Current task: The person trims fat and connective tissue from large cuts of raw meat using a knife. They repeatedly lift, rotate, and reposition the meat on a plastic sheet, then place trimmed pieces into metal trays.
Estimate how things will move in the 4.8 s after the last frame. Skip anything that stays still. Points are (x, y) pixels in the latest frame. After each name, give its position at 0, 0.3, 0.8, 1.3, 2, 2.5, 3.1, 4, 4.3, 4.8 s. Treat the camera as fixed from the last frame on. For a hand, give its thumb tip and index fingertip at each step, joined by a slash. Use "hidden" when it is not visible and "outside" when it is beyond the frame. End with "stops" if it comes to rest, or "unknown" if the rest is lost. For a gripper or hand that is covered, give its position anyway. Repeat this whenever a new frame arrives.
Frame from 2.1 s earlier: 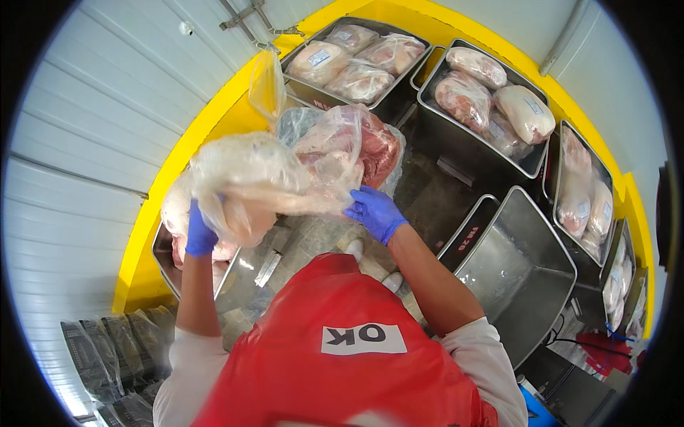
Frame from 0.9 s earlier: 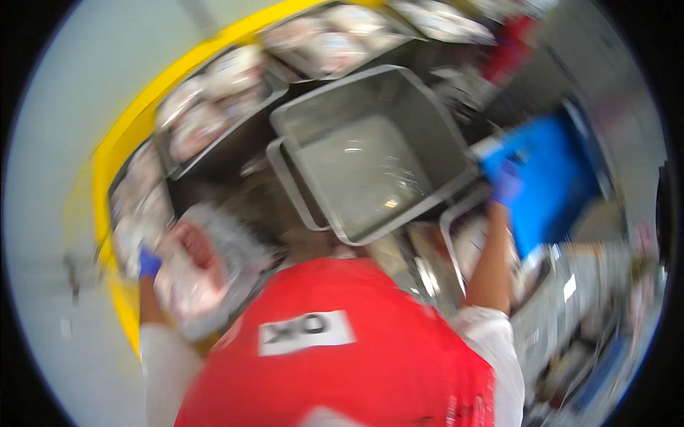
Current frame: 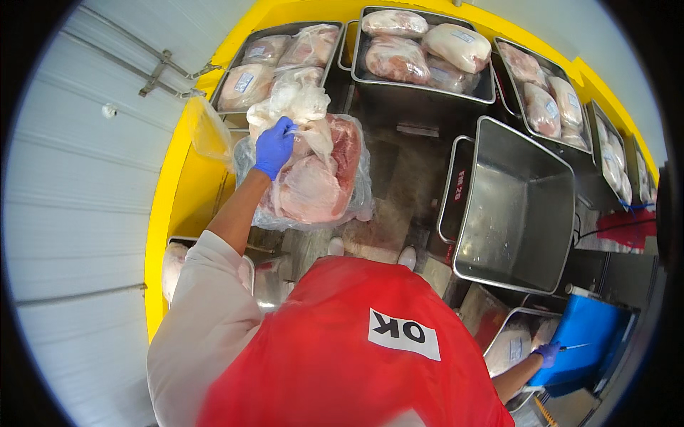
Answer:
black-handled knife: (566, 348) (497, 338) (377, 212) (327, 177) (360, 200) (333, 190) (329, 187) (328, 202) (321, 198) (303, 180)
large red cut of raw meat: (316, 176) (316, 176) (316, 176) (311, 167) (309, 165) (314, 164) (313, 164) (304, 163) stops
clear plastic meat wrapping: (305, 144) (314, 140) (297, 145) (296, 155) (297, 155) (301, 157) (299, 160) (278, 157) stops
crumpled wad of plastic bags: (289, 104) (305, 104) (322, 111) stops
left hand: (294, 129)/(290, 126) (317, 139)/(327, 114) (306, 122)/(302, 116) (282, 141)/(277, 143) (282, 146)/(279, 146) (279, 148)/(278, 148) (277, 153)/(279, 156) (294, 171)/(285, 174) (280, 180)/(278, 188) (277, 177)/(274, 185)
right hand: (561, 342)/(554, 344) (491, 329)/(495, 328) (390, 253)/(402, 233) (355, 209)/(353, 191) (379, 237)/(370, 212) (357, 228)/(355, 206) (350, 218)/(342, 198) (357, 244)/(350, 218) (348, 239)/(343, 214) (320, 198)/(321, 181)

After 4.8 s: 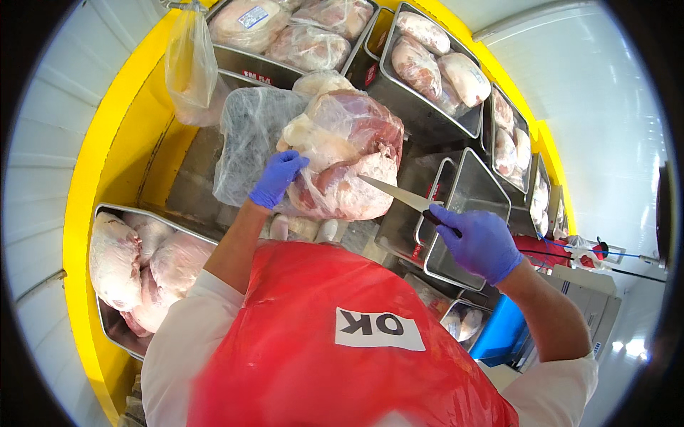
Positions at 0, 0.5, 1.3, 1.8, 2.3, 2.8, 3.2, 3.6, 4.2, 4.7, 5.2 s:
black-handled knife: (407, 199) (392, 212) (399, 203) (389, 209) (387, 211) (373, 212) (362, 216) (346, 212) (360, 215) (359, 222) (402, 218)
clear plastic meat wrapping: (317, 139) (316, 143) (316, 142) (318, 143) (313, 145) (310, 146) (308, 150) (309, 149) (309, 150) (309, 132) (314, 131)
left hand: (306, 160)/(299, 169) (300, 161)/(297, 170) (309, 156)/(309, 162) (305, 154)/(308, 160) (305, 176)/(298, 185) (294, 188)/(292, 191) (296, 193)/(296, 181) (291, 195)/(295, 191) (292, 193)/(293, 188) (337, 153)/(344, 133) (345, 156)/(330, 153)
right hand: (443, 230)/(434, 209) (407, 249)/(406, 230) (439, 235)/(428, 216) (409, 244)/(404, 225) (412, 252)/(410, 230) (416, 254)/(408, 229) (411, 250)/(400, 226) (380, 254)/(370, 227) (382, 247)/(377, 231) (388, 261)/(386, 244) (425, 261)/(427, 239)

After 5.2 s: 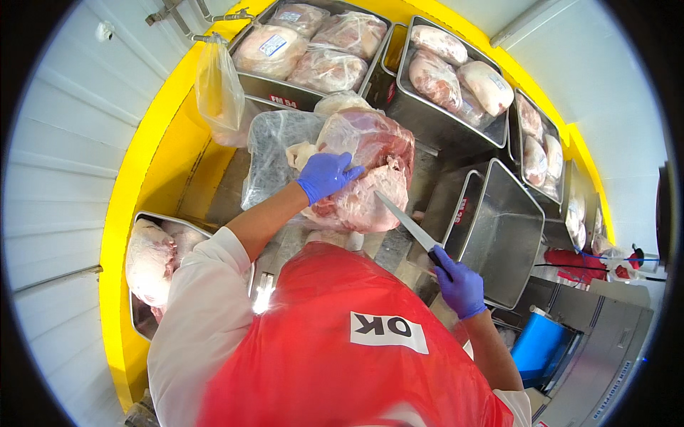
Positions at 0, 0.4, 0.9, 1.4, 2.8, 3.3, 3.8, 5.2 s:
black-handled knife: (413, 227) (416, 231) (423, 230) (413, 232) (393, 249) (367, 233) (400, 186) (389, 242)
large red cut of raw meat: (363, 171) (360, 168) (356, 169) (357, 170) (357, 174) (350, 188) (353, 179) (357, 177)
clear plastic meat wrapping: (326, 147) (315, 164) (303, 162) (298, 178) (302, 194) (299, 201) (297, 202) (310, 174)
left hand: (356, 169)/(343, 167) (290, 149)/(298, 151) (309, 187)/(292, 160) (338, 254)/(332, 249) (341, 229)/(336, 226) (339, 246)/(336, 246) (313, 234)/(309, 233) (313, 192)/(311, 183)
right hand: (437, 272)/(438, 248) (438, 273)/(440, 250) (448, 272)/(448, 248) (431, 276)/(435, 251) (431, 266)/(419, 249) (395, 237)/(384, 218) (439, 172)/(422, 167) (436, 264)/(431, 248)

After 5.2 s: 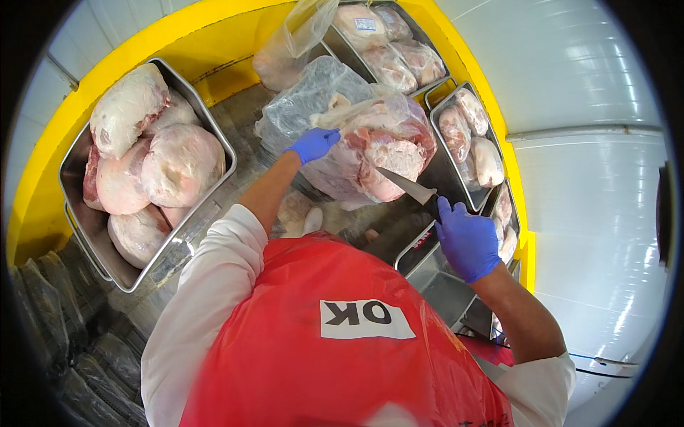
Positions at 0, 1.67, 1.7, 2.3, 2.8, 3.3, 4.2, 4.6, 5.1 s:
black-handled knife: (413, 189) (413, 181) (414, 180) (413, 178) (407, 188) (412, 204) (417, 204) (411, 207) (412, 199)
clear plastic meat wrapping: (344, 123) (332, 128) (332, 127) (323, 133) (326, 132) (333, 127) (348, 113) stops
left hand: (338, 137)/(336, 132) (352, 175)/(335, 160) (354, 178)/(337, 165) (345, 180)/(342, 178) (356, 181)/(345, 179) (360, 174)/(354, 175) (344, 133)/(337, 124) (351, 135)/(346, 128) (350, 134)/(344, 130)
right hand: (444, 225)/(447, 207) (449, 208)/(449, 192) (448, 205)/(449, 190) (440, 182)/(442, 175) (430, 201)/(435, 195) (431, 234)/(441, 233) (434, 246)/(445, 224) (430, 248)/(441, 226) (436, 239)/(444, 216)

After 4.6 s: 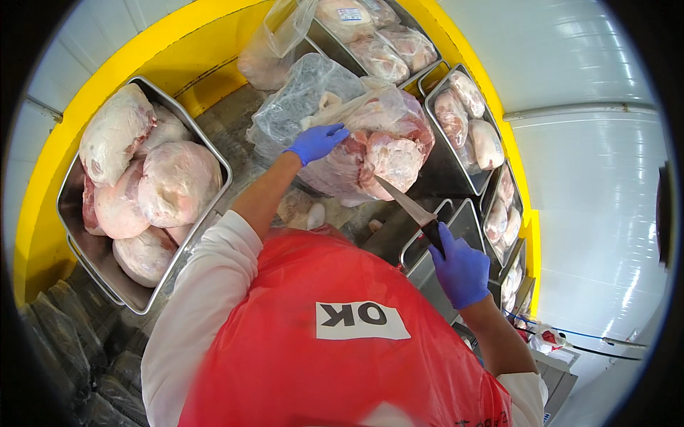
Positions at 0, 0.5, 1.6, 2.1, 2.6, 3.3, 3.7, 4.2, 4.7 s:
black-handled knife: (413, 208) (414, 201) (415, 185) (416, 178) (418, 176) (417, 178) (417, 178) (410, 182) (426, 198)
clear plastic meat wrapping: (344, 114) (345, 114) (321, 132) (321, 130) (319, 133) (314, 143) (312, 143) (312, 141) (319, 137)
left hand: (346, 135)/(339, 126) (345, 133)/(338, 128) (327, 180)/(321, 175) (316, 167)/(318, 163) (313, 166)/(314, 164) (352, 191)/(352, 187) (349, 191)/(349, 186) (342, 191)/(338, 187) (351, 186)/(341, 172)
right hand: (434, 249)/(444, 226) (439, 241)/(446, 217) (452, 206)/(444, 187) (454, 187)/(446, 176) (452, 183)/(444, 172) (449, 184)/(443, 173) (444, 183)/(439, 173) (435, 194)/(434, 186) (455, 234)/(460, 210)

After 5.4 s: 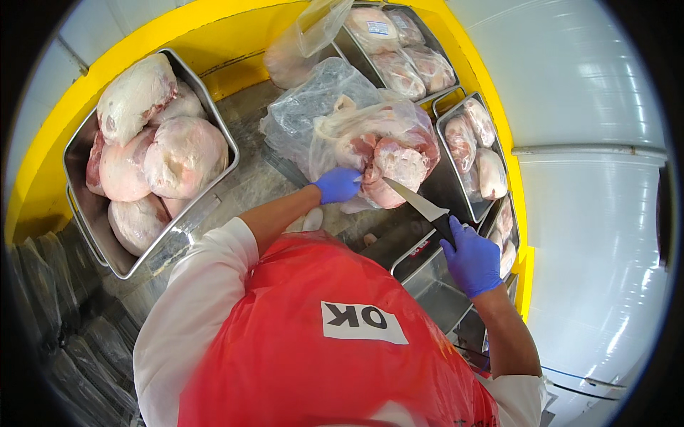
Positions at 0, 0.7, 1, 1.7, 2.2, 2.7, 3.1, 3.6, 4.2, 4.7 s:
black-handled knife: (422, 205) (403, 202) (398, 201) (417, 187) (418, 183) (423, 194) (421, 198) (421, 201) (419, 209) (427, 217)
left hand: (360, 186)/(357, 184) (355, 186)/(352, 183) (355, 188)/(351, 187) (335, 180)/(336, 177) (353, 181)/(352, 169) (349, 186)/(352, 179) (343, 185)/(343, 181) (346, 190)/(350, 180) (361, 172)/(357, 173) (336, 185)/(335, 188)
right hand: (444, 243)/(454, 218) (419, 242)/(436, 226) (395, 239)/(418, 224) (455, 206)/(448, 189) (456, 199)/(451, 186) (452, 211)/(452, 198) (447, 215)/(450, 205) (444, 216)/(445, 208) (441, 226)/(443, 221) (438, 250)/(443, 246)

